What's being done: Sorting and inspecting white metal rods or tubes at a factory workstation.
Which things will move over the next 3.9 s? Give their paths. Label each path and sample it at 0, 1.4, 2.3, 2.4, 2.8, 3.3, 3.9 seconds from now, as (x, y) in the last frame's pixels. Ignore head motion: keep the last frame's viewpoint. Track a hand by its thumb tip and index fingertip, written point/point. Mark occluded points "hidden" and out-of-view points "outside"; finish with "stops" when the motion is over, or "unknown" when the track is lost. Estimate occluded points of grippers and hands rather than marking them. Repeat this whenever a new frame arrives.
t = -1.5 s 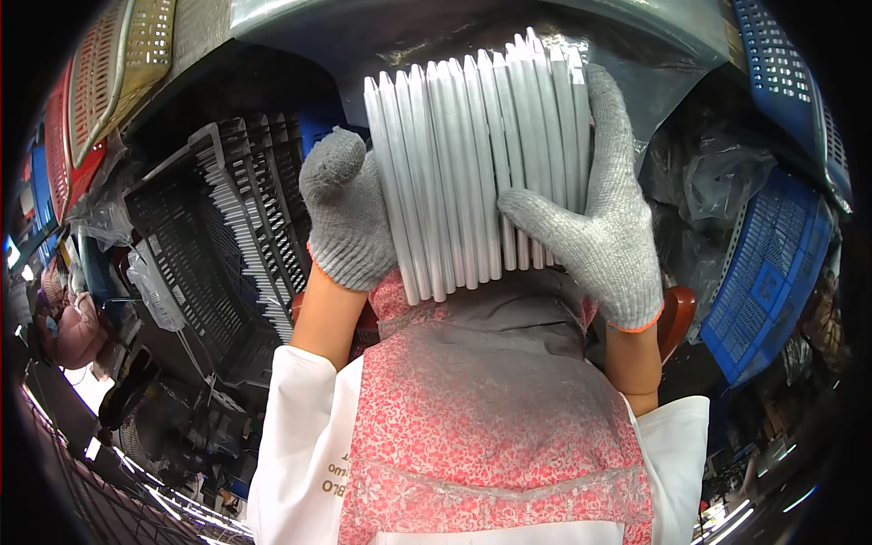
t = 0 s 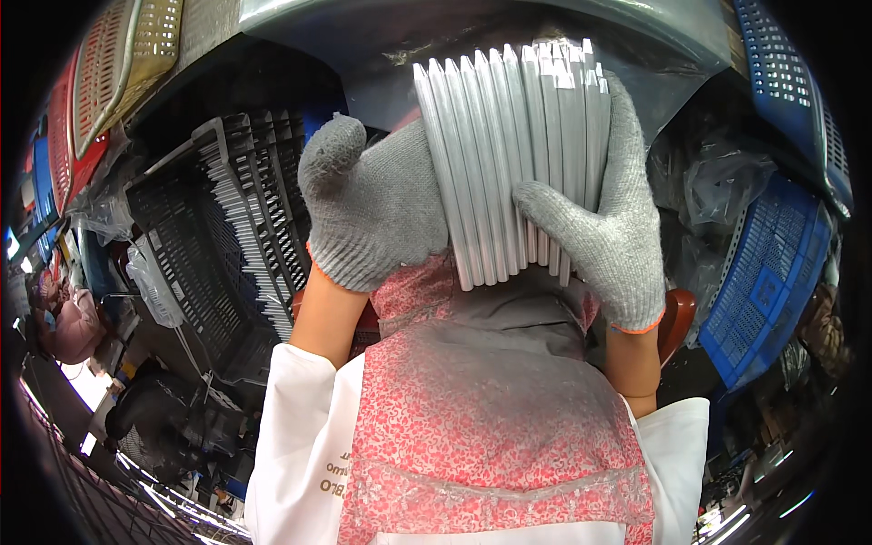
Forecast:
bundle of silver metal tubes: (512, 163) (502, 269) (457, 167) (459, 166) (472, 166) stops
left hand: (358, 135)/(455, 126) (495, 273)/(549, 263) (314, 131)/(397, 109) (310, 125)/(399, 105) (308, 127)/(415, 107) (307, 125)/(412, 102) (312, 131)/(404, 108)
right hand: (518, 192)/(599, 81) (513, 236)/(476, 173) (512, 136)/(500, 126) (522, 132)/(503, 126) (547, 168)/(535, 134) (549, 167)/(535, 129) (545, 183)/(530, 145)

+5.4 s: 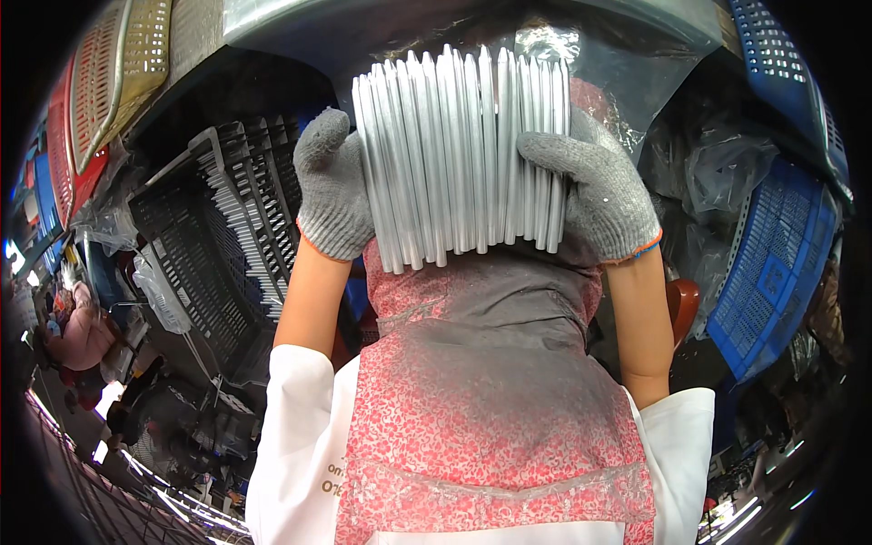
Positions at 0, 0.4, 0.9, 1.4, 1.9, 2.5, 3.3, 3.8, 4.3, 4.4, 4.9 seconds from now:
bundle of silver metal tubes: (461, 157) (461, 161) (472, 161) (476, 165) (478, 162) (488, 158) (495, 157) (503, 152) (509, 142) (518, 139) outside
left hand: (300, 125)/(394, 96) (308, 128)/(398, 101) (311, 121)/(414, 101) (308, 144)/(406, 114) (316, 132)/(412, 110) (440, 149)/(462, 135) (379, 87)/(470, 85) (353, 70)/(486, 89) (375, 70)/(499, 87) (376, 70)/(494, 91) unknown
right hand: (534, 141)/(515, 110) (502, 150)/(498, 110) (554, 119)/(524, 91) (504, 146)/(519, 83) (486, 150)/(542, 66) (515, 156)/(539, 81) (495, 153)/(561, 61) (483, 155)/(555, 58) (476, 160)/(543, 60) (490, 159)/(534, 64) unknown

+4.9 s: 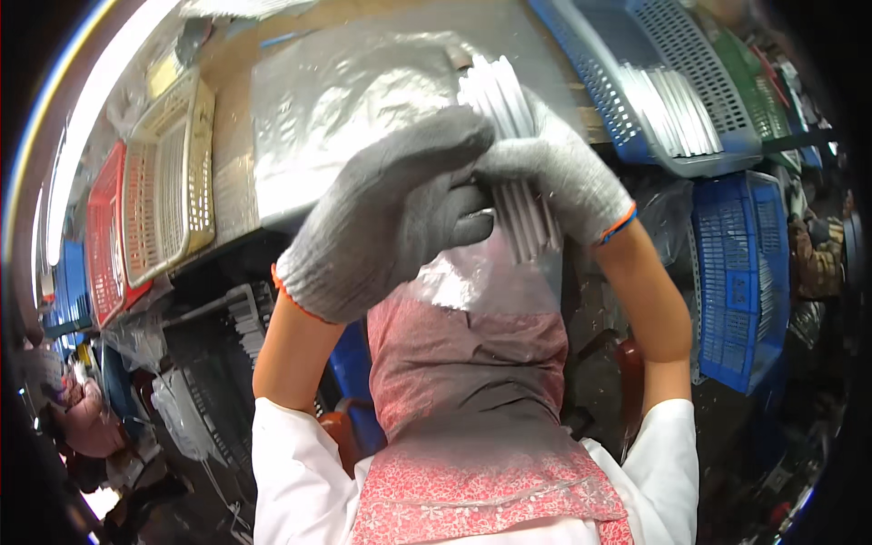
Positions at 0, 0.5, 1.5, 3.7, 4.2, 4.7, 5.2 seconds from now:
bundle of silver metal tubes: (510, 153) (682, 77) hidden hidden hidden hidden hidden
bundle of silver metal tubes: hidden hidden hidden (263, 317) (262, 348) (189, 362) (339, 73)
left hand: (462, 129)/(494, 132) (701, 64)/(703, 47) (408, 198)/(435, 174) (266, 304)/(274, 315) (257, 339)/(264, 335) (180, 355)/(188, 338) (329, 86)/(347, 67)
right hand: (486, 155)/(475, 104) (663, 23)/(658, 10) (720, 123)/(722, 109) unknown

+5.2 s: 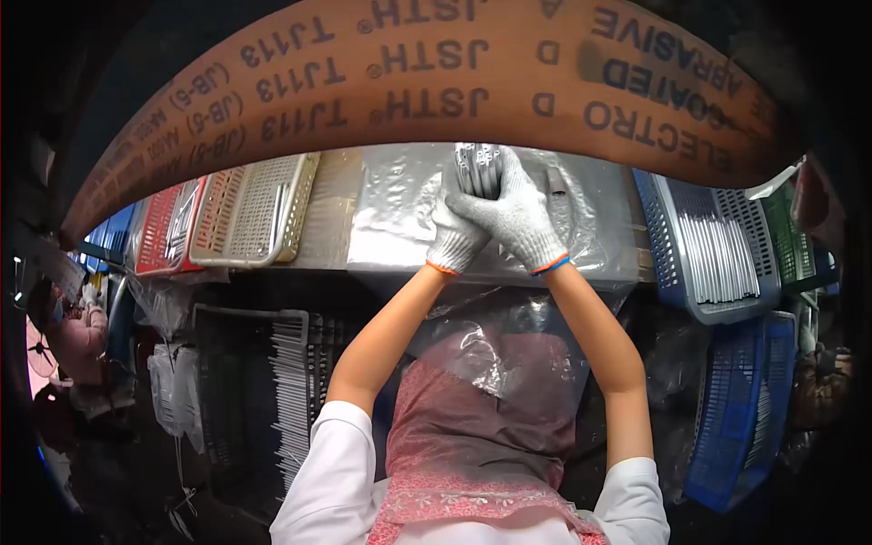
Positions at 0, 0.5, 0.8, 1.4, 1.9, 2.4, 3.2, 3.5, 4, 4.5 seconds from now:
bundle of silver metal tubes: (478, 169) (514, 202) (517, 202) (516, 230) (509, 239) (496, 229) (492, 221) (509, 226) (535, 217) (537, 218)
left hand: (465, 176)/(484, 165) (513, 208)/(516, 179) (498, 220)/(504, 203) (496, 218)/(501, 200) (490, 206)/(497, 191) (487, 198)/(481, 193) (462, 201)/(462, 193) (488, 214)/(493, 195) (532, 231)/(522, 196) (536, 227)/(538, 217)
right hand: (456, 198)/(488, 150) (499, 219)/(505, 185) (508, 207)/(510, 186) (502, 201)/(506, 179) (525, 206)/(527, 181) (495, 204)/(501, 188) (492, 199)/(495, 183) (508, 207)/(512, 184) (524, 229)/(520, 213) (523, 231)/(523, 200)

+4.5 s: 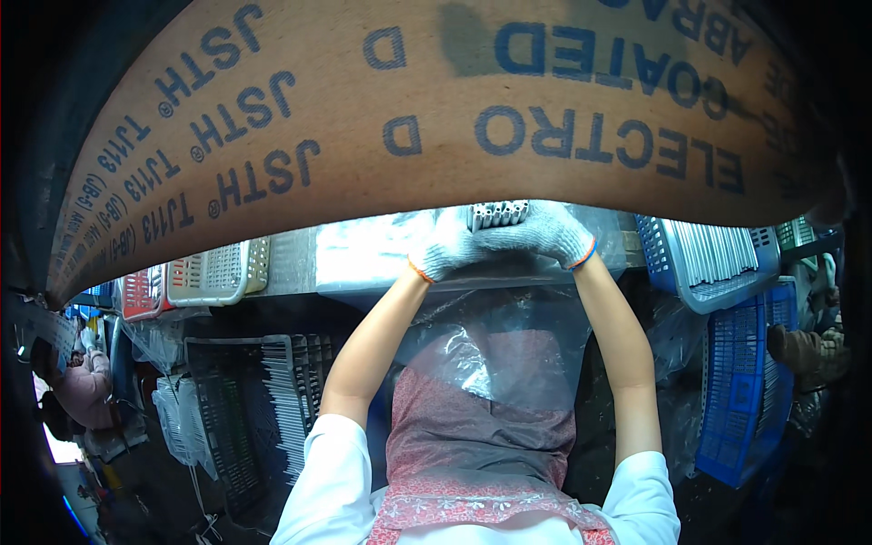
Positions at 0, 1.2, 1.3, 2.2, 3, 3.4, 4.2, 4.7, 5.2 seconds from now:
bundle of silver metal tubes: (499, 215) (501, 445) (504, 447) (502, 442) (504, 449) (507, 449) (513, 450) (508, 411) (464, 415)
left hand: (500, 223)/(502, 211) (479, 480)/(505, 409) (480, 479)/(505, 409) (487, 474)/(509, 405) (487, 473)/(512, 419) (463, 424)/(488, 397) (451, 392)/(481, 389) (481, 427)/(504, 404) (456, 449)/(480, 430)
right hand: (480, 238)/(480, 199) (472, 443)/(450, 390) (471, 443)/(449, 388) (472, 452)/(450, 397) (473, 452)/(451, 393) (473, 451)/(449, 393) (471, 440)/(451, 387) (460, 438)/(449, 393) (481, 396)/(485, 372)

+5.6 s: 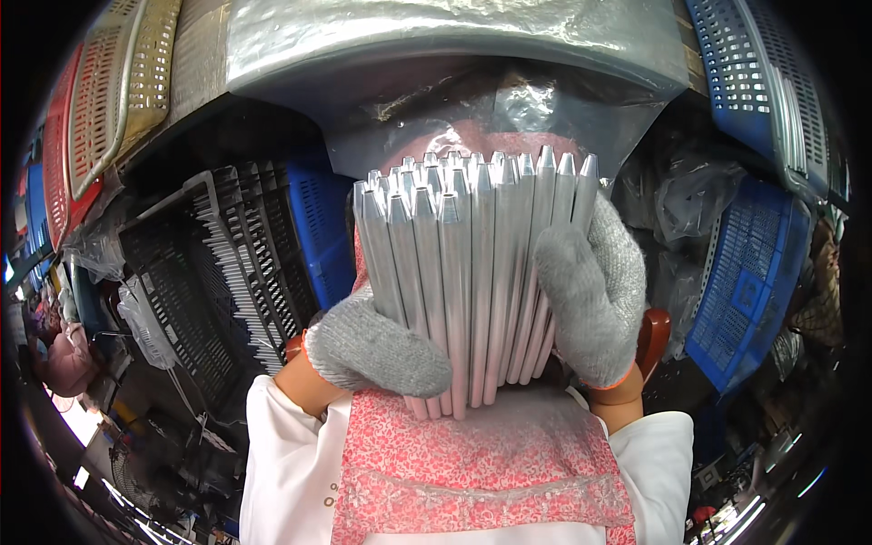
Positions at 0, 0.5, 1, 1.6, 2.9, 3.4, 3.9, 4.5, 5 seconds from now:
bundle of silver metal tubes: (466, 272) (464, 270) (468, 275) (469, 282) (472, 247) (385, 236) (320, 282) (298, 283) (296, 284)
single tapered silver tube: hidden hidden hidden (565, 305) (577, 280) (547, 222) (478, 222) stops
small sandpaper roll: hidden hidden hidden hidden hidden outside outside outside (596, 23)
left hand: (430, 356)/(464, 326) (424, 348)/(460, 327) (425, 345)/(459, 330) (446, 327)/(480, 320) (496, 333)/(502, 287) (428, 334)/(446, 211) (367, 397)/(396, 207) (323, 309)/(406, 233) (306, 338)/(374, 274)
right hand: (538, 236)/(529, 187) (565, 231)/(550, 179) (565, 239)/(575, 183) (572, 226)/(570, 168) (551, 261)/(568, 207) (554, 194)/(540, 186) outside (591, 5)/outside (628, 131)/(555, 17)

